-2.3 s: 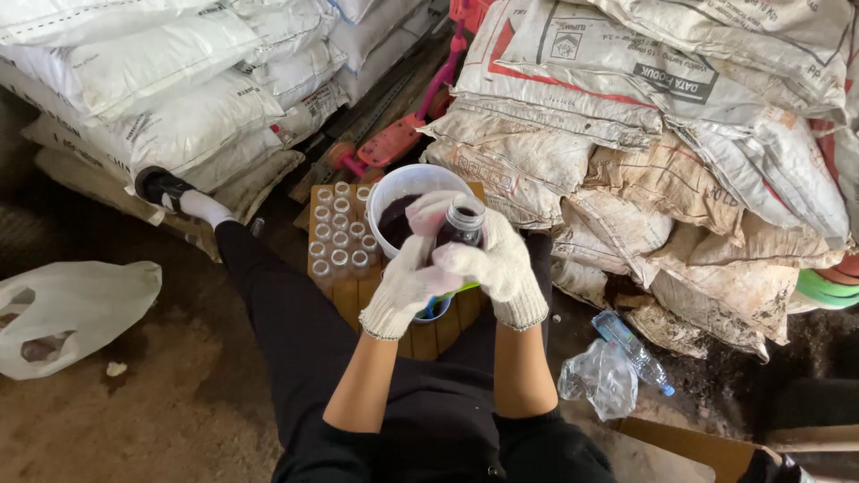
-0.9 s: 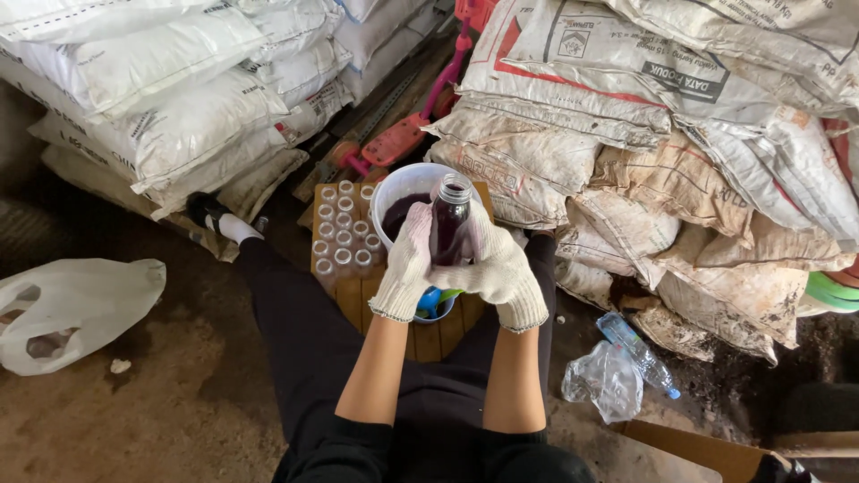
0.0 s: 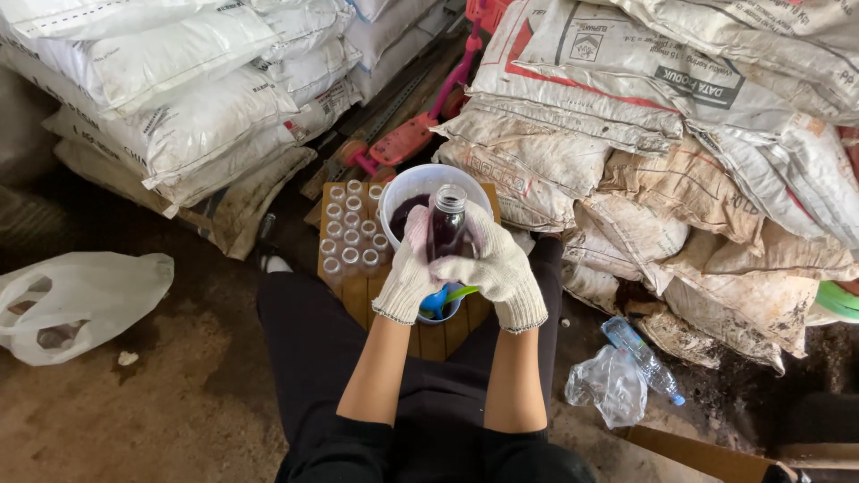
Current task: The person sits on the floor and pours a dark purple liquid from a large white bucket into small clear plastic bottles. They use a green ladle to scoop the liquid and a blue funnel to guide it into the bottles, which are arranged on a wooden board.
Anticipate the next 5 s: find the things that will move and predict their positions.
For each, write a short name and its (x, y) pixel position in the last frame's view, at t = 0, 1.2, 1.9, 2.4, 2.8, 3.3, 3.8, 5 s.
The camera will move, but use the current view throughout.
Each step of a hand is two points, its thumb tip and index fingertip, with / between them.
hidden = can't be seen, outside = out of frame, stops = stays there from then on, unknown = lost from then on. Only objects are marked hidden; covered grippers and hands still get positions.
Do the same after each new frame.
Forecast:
small bottle of purple liquid: (447, 229) (454, 231) (442, 231) (473, 248) (480, 227) (451, 221) (454, 234) (455, 227)
left hand: (414, 211)/(423, 226) (433, 220)/(453, 223) (419, 227)/(435, 221) (468, 230)/(486, 240) (463, 234)/(467, 215) (425, 217)/(444, 202) (433, 230)/(450, 223) (451, 214)/(462, 209)
right hand: (436, 278)/(436, 207) (451, 230)/(461, 198) (422, 289)/(432, 209) (461, 216)/(464, 200) (469, 222)/(480, 191) (413, 266)/(444, 225) (439, 276)/(446, 210) (446, 238)/(461, 191)

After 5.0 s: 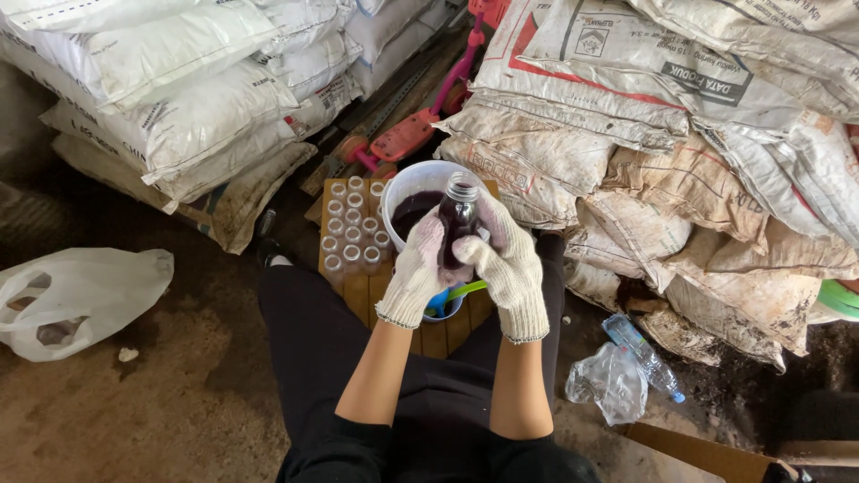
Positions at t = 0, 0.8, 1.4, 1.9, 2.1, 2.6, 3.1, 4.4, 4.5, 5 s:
small bottle of purple liquid: (456, 221) (460, 229) (471, 246) (464, 223) (454, 223) (446, 230) (457, 238) (450, 232) (448, 230) (439, 226)
left hand: (453, 209)/(464, 204) (438, 208)/(447, 233) (449, 218)/(455, 224) (443, 221)/(457, 207) (430, 219)/(446, 206) (400, 219)/(432, 212) (435, 218)/(444, 230) (425, 214)/(446, 226) (427, 216)/(441, 216) (409, 212)/(440, 208)
right hand: (448, 233)/(464, 185) (449, 274)/(454, 206) (468, 240)/(470, 210) (431, 240)/(449, 190) (419, 263)/(443, 191) (439, 294)/(454, 203) (439, 276)/(453, 202) (471, 269)/(447, 268) (465, 270)/(443, 269) (476, 284)/(476, 300)

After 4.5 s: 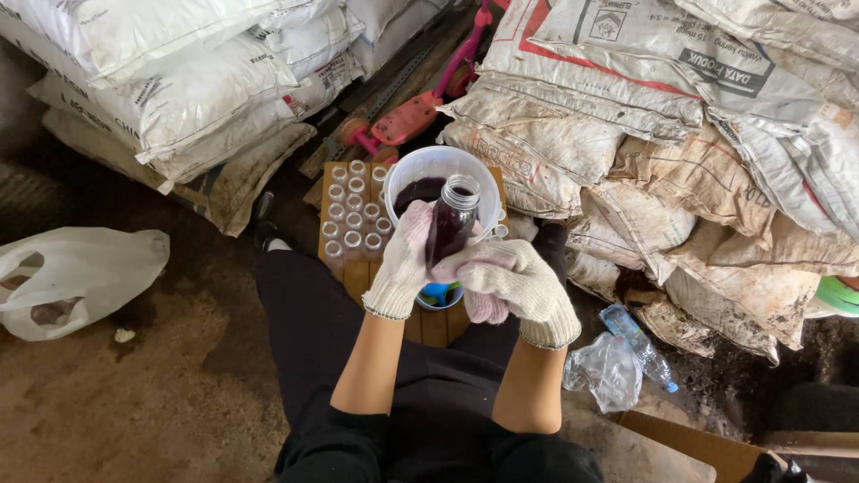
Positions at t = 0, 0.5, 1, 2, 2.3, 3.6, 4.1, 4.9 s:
small bottle of purple liquid: (451, 223) (441, 217) (478, 263) (502, 245) (504, 245) (508, 253) (513, 248) (550, 258)
left hand: (429, 208)/(443, 208) (410, 204)/(443, 199) (485, 252)/(506, 232) (525, 295)/(515, 251) (500, 295)/(507, 250) (487, 309)/(519, 241) (479, 212)/(485, 198) (489, 277)/(495, 266)
right hand: (469, 266)/(446, 264) (480, 280)/(480, 296) (484, 271)/(457, 232) (488, 226)/(490, 214) (493, 221)/(499, 209) (515, 240)/(492, 216) (512, 227)/(504, 202) (538, 242)/(542, 227)

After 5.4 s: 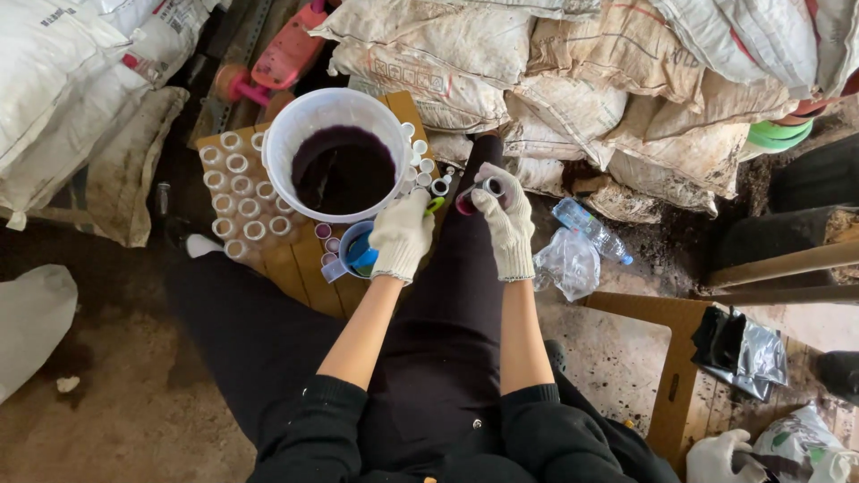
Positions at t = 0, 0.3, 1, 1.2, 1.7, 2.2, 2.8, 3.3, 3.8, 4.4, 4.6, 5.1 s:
small bottle of purple liquid: (479, 195) (467, 203) (436, 219) (432, 217) (431, 216) (425, 206) (420, 199) stops
green ladle: (434, 205) (424, 212) (404, 237) (406, 236) (407, 236) (405, 238) stops
pale blue measuring cup: (361, 251) (370, 254) (400, 248) (402, 247) (399, 249) (397, 249) (397, 248) (391, 241) (383, 240) stops
left hand: (430, 216)/(423, 202) (428, 223)/(424, 214) (413, 247)/(400, 244) (409, 250)/(402, 245) (407, 256)/(402, 246) (405, 254)/(402, 244) (403, 255)/(401, 243) (372, 239)/(366, 226) (356, 236)/(353, 239) (318, 220)/(321, 217) (334, 225)/(337, 215) (365, 249)/(372, 222)
right hand: (469, 186)/(480, 169) (443, 208)/(456, 185) (425, 230)/(434, 204) (425, 227)/(433, 202) (427, 237)/(434, 222) (420, 230)/(427, 218) (429, 205)/(431, 203) (415, 228)/(414, 220) (417, 226)/(417, 213) (434, 231)/(439, 214) (448, 227)/(438, 226) (389, 257)/(384, 236)

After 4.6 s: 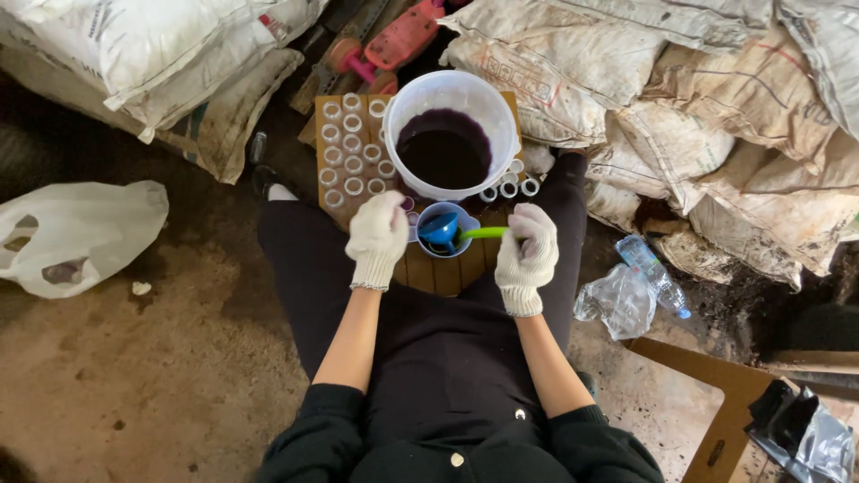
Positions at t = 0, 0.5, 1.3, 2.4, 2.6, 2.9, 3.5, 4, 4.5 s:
blue funnel: (438, 229) (436, 233) (442, 212) (379, 189) (381, 191) (384, 197) (382, 199) (374, 199) (379, 207)
left hand: (395, 209)/(400, 199) (418, 237)/(430, 214) (409, 213)/(412, 202) (375, 212)/(370, 205) (377, 212)/(369, 204) (380, 218)/(370, 203) (384, 237)/(374, 214) (390, 221)/(380, 213) (359, 218)/(365, 203)
right hand: (511, 228)/(505, 223) (440, 249)/(438, 229) (455, 238)/(452, 223) (383, 216)/(383, 202) (383, 217)/(383, 202) (389, 221)/(387, 208) (388, 231)/(384, 213) (432, 206)/(423, 208) (462, 237)/(465, 244)

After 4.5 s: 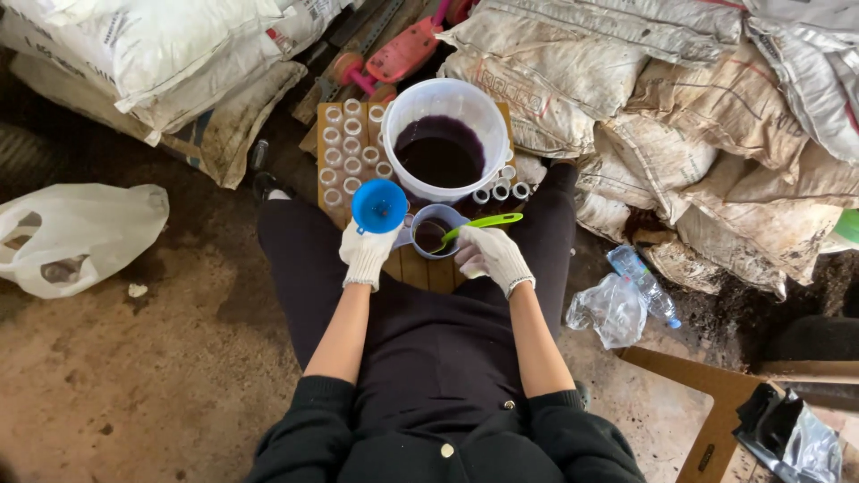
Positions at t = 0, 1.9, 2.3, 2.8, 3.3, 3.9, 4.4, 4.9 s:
blue funnel: (380, 207) (410, 200) (426, 196) (394, 183) (409, 192) (403, 193) (404, 188) (402, 185)
green ladle: (481, 223) (470, 226) (484, 225) (452, 221) (456, 226) (452, 228) (464, 233) (463, 231)
left hand: (360, 217)/(366, 203) (413, 223)/(415, 225) (442, 219)/(420, 212) (425, 213)/(414, 212) (426, 222)/(410, 206) (423, 226)/(403, 213) (424, 223)/(407, 203) (426, 220)/(408, 206)
right hand: (460, 235)/(463, 243) (482, 208)/(482, 206) (511, 206)/(517, 212) (468, 222)/(465, 217) (447, 224)/(445, 220) (454, 225)/(451, 221) (476, 214)/(474, 217) (474, 218)/(470, 217)

